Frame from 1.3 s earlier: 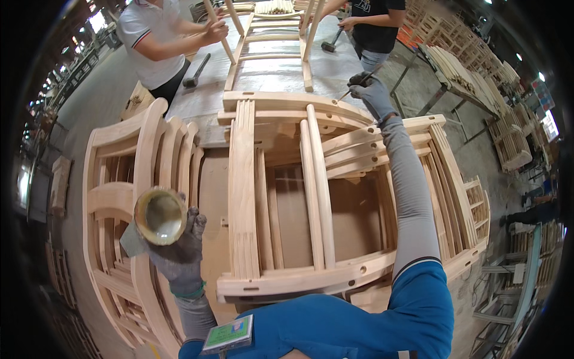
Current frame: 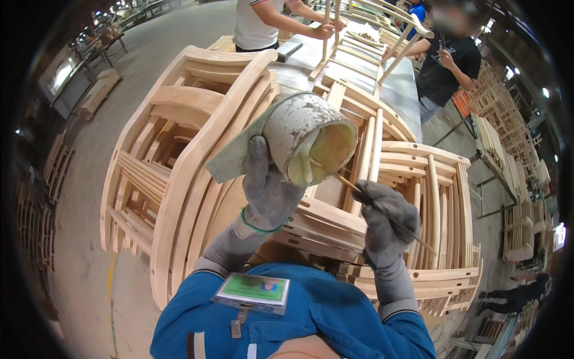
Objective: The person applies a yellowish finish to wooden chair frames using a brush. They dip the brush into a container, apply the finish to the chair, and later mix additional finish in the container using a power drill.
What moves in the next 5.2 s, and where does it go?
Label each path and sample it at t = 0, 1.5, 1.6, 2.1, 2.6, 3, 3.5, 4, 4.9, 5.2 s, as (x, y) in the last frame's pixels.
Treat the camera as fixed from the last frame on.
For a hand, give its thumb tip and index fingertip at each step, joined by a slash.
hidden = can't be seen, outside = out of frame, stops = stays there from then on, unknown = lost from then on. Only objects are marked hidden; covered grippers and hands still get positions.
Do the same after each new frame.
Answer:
white glue cup with flat metal plate: (300, 139) (251, 137) (249, 137) (252, 136) (248, 136) (251, 133) (259, 148) (284, 174) (257, 175) (234, 181)
thin stick brush: (372, 199) (369, 70) (364, 70) (358, 63) (372, 85) (377, 92) (377, 133) (364, 213) (340, 225) (358, 212)
left hand: (250, 141)/(286, 114) (233, 139)/(237, 132) (233, 140)/(237, 132) (228, 137)/(236, 130) (228, 139)/(234, 131) (224, 134)/(237, 123) (228, 147)/(247, 135) (238, 176)/(263, 150) (222, 180)/(245, 154) (202, 189)/(218, 169)
right hand: (361, 211)/(375, 202) (359, 67)/(361, 72) (358, 65)/(362, 70) (351, 61)/(355, 65) (365, 78)/(366, 80) (373, 87)/(372, 85) (390, 133)/(382, 130) (345, 207)/(359, 193) (354, 231)/(355, 224) (355, 206)/(355, 202)

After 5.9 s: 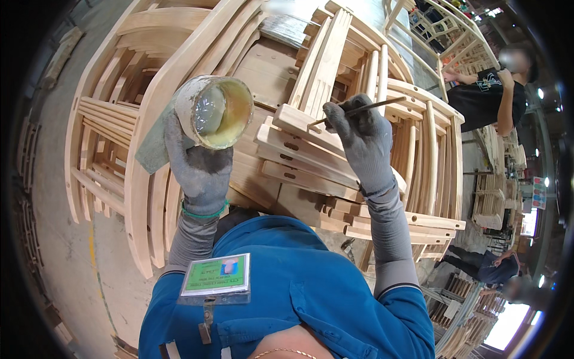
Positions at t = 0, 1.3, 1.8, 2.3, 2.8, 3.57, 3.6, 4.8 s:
white glue cup with flat metal plate: (211, 113) (175, 207) (125, 242) (117, 279) (266, 293) (357, 331) (359, 334) (379, 337)
thin stick brush: (356, 110) (342, 216) (262, 194) (257, 217) (358, 285) hidden hidden (393, 341)
flat wooden stirring stick: hidden (238, 185) (238, 185) (231, 203) (374, 268) (405, 333) (404, 335) outside
left hand: (167, 127)/(188, 100) (160, 229)/(180, 194) (117, 260)/(122, 232) (99, 286)/(100, 256) (244, 279)/(293, 274) (366, 328)/(373, 322) (368, 333)/(376, 324) (372, 343)/(398, 326)
right hand: (333, 111)/(340, 116) (327, 226)/(330, 223) (253, 198)/(252, 186) (248, 213)/(247, 204) (369, 283)/(367, 279) (386, 338)/(381, 339) (386, 340)/(382, 341) outside

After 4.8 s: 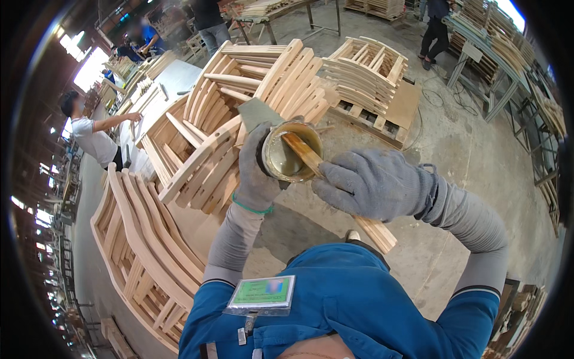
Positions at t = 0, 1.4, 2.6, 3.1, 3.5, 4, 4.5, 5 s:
white glue cup with flat metal plate: (289, 149) (298, 139) (298, 130) (267, 126) (260, 122) (270, 116) (256, 120) (252, 120)
thin stick brush: (316, 127) (260, 117) (251, 95) (258, 96) (241, 92) (212, 95) (243, 85) (269, 74)
flat wooden stirring stick: (339, 190) (368, 110) (357, 180) (345, 196) (331, 180) (346, 185) (349, 179) (372, 178)
left hand: (299, 158)/(274, 127) (307, 144)/(299, 113) (274, 98)/(309, 99) (235, 101)/(276, 79) (250, 117)/(254, 88) (242, 101)/(260, 79) (219, 107)/(246, 79) (208, 110)/(258, 69)
right hand: (344, 193)/(322, 184) (354, 116)/(343, 106) (352, 190)/(324, 173) (336, 194)/(310, 180) (343, 186)/(306, 176) (340, 188)/(315, 172) (352, 186)/(328, 169) (362, 183)/(339, 165)

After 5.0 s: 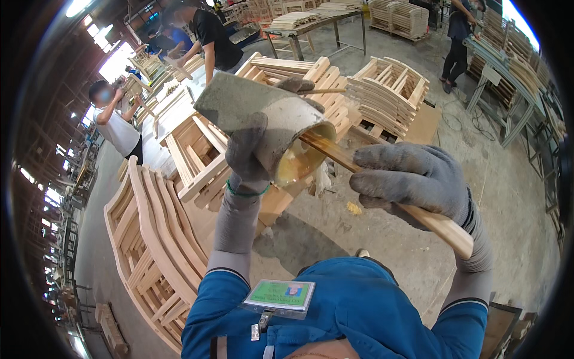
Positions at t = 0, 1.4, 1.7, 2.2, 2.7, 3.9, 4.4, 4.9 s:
white glue cup with flat metal plate: (283, 133) (290, 116) (294, 118) (294, 122) (260, 179) outside outside (140, 350)
thin stick brush: (300, 92) (277, 88) (277, 91) (291, 88) hidden (201, 351) (151, 333) (158, 348)
flat wooden stirring stick: (386, 190) (357, 181) (382, 154) (352, 156) (347, 164) outside outside outside
left hand: (245, 119)/(290, 86) (263, 97)/(284, 81) (267, 113)/(273, 89) (250, 123)/(262, 105) (234, 182)/(242, 167) outside outside (137, 358)/(133, 348)
right hand: (377, 197)/(359, 178) (366, 178)/(358, 164) (384, 162)/(372, 145) (366, 172)/(360, 162) (362, 160)/(347, 160) outside/(191, 346) (152, 336)/(150, 334) (163, 351)/(154, 346)

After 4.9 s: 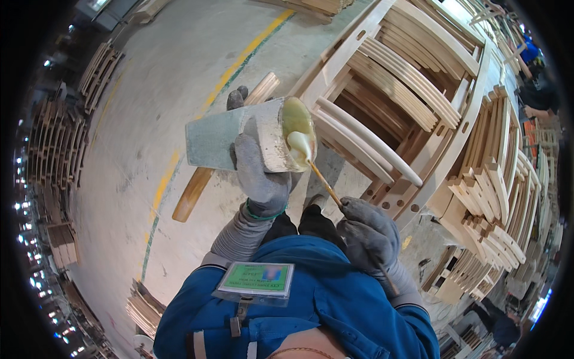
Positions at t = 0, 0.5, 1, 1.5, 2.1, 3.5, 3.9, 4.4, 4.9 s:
white glue cup with flat metal plate: (274, 136) (246, 97) (206, 96) (199, 95) (197, 94) (330, 97) (321, 93) (309, 85) (285, 66)
thin stick brush: (350, 215) (323, 164) (310, 97) (310, 104) (328, 100) (440, 249) (435, 239) (433, 235) (434, 241)
flat wooden stirring stick: (224, 148) (211, 90) (184, 91) (178, 93) (177, 91) (309, 71) (300, 69) (292, 65) (263, 56)
left hand: (239, 139)/(245, 95) (215, 83)/(245, 59) (182, 83)/(202, 68) (177, 86)/(192, 70) (176, 87)/(192, 69) (309, 69)/(336, 56) (301, 58)/(327, 51) (283, 57)/(306, 48) (259, 60)/(268, 41)
right hand: (350, 232)/(358, 212) (333, 168)/(333, 160) (300, 97)/(306, 95) (293, 109)/(297, 106) (313, 106)/(312, 101) (443, 243)/(443, 240) (431, 225)/(431, 227) (433, 220)/(428, 224) (432, 232)/(434, 230)

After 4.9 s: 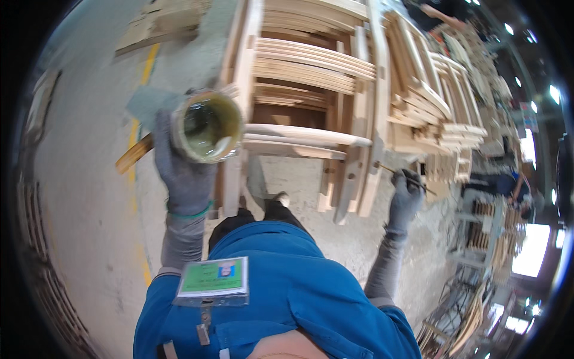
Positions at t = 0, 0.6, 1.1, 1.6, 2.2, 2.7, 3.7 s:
white glue cup with flat metal plate: (203, 125) (152, 171) (148, 153) (156, 136) (145, 155) stops
thin stick brush: (406, 179) (263, 213) (242, 194) (279, 21) (269, 7) (272, 16) (271, 29)
flat wooden stirring stick: (175, 128) (117, 169) (116, 158) (131, 142) (124, 158) stops
left hand: (176, 137)/(169, 108) (120, 182)/(137, 118) (112, 163)/(130, 108) (140, 140)/(136, 111) (112, 162)/(120, 129) (114, 165)/(117, 134) (113, 168)/(118, 132)
right hand: (401, 174)/(401, 170) (238, 218)/(245, 198) (250, 208)/(251, 188) (287, 10)/(285, 9) (258, 21)/(258, 16) (259, 31)/(255, 30) (266, 36)/(264, 37)

